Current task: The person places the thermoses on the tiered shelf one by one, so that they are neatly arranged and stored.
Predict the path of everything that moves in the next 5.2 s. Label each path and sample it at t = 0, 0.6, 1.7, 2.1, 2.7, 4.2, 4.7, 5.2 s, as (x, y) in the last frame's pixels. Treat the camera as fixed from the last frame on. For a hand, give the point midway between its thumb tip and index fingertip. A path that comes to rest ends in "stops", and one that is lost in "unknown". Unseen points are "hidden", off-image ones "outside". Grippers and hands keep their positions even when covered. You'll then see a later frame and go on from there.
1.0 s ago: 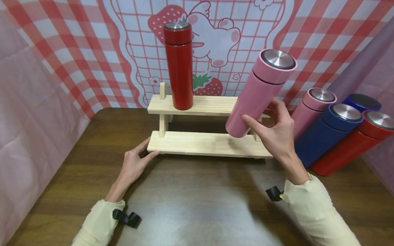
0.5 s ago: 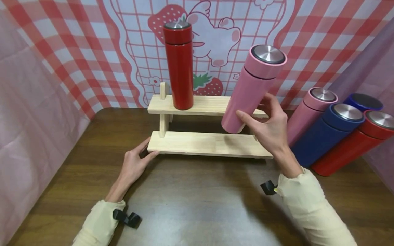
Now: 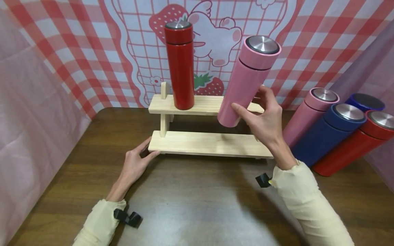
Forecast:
pink thermos: (247, 81) (239, 75) (225, 67) stops
right hand: (245, 97) (239, 88) (228, 79) (228, 78) (234, 82) (271, 126) (285, 135) (300, 145)

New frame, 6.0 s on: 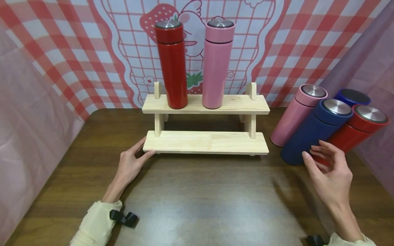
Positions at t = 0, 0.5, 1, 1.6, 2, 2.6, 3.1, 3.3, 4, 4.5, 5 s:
matte navy thermos: (316, 131) (316, 131) (316, 131) (316, 131) (316, 131) (315, 130) (315, 132) (315, 133) (317, 130) (319, 127) (316, 122)
right hand: (314, 148) (320, 147) (319, 145) (317, 142) (314, 138) (312, 136) (312, 138) (313, 139) (314, 137) (316, 135) (312, 130)

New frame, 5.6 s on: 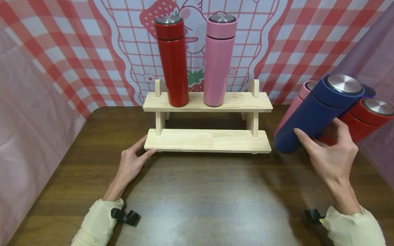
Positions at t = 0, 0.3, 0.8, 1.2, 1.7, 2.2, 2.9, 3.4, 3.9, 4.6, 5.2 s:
matte navy thermos: (316, 113) (313, 109) (308, 104) (302, 99) (298, 92) (293, 86) (290, 78) (291, 72) (287, 68) (273, 64) (268, 63)
right hand: (311, 123) (309, 119) (304, 113) (299, 110) (295, 102) (290, 96) (287, 88) (287, 83) (282, 78) (273, 72) (267, 70)

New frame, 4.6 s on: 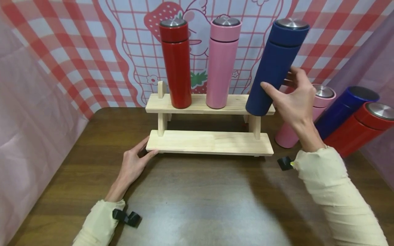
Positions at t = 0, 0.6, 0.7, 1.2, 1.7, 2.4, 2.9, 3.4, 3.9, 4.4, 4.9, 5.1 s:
matte navy thermos: (276, 67) (271, 66) (270, 66) (265, 65) stops
right hand: (276, 75) (270, 72) (269, 72) (266, 70) (265, 70) (266, 71) (269, 84) (279, 100) (287, 113) (296, 122) (305, 127) (308, 127)

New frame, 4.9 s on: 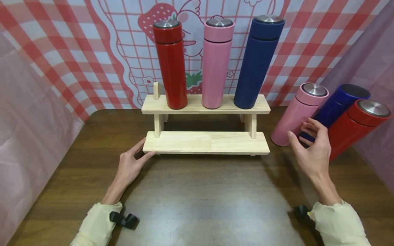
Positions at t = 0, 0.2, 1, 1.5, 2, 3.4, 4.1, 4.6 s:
pink thermos: (298, 114) (298, 114) (298, 114) (298, 114) (298, 114) (302, 118) (307, 119) (309, 117)
right hand: (300, 125) (302, 125) (301, 119) (302, 116) (301, 115) (305, 118) (310, 119) (313, 119)

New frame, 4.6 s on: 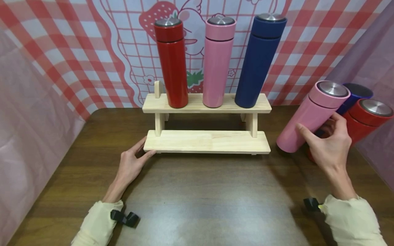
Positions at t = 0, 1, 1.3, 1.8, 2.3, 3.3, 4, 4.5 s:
pink thermos: (311, 116) (302, 114) (295, 114) (282, 114) (270, 115) (246, 115) (230, 117) (218, 119)
right hand: (314, 118) (304, 116) (297, 117) (284, 118) (272, 119) (250, 119) (235, 121) (223, 122)

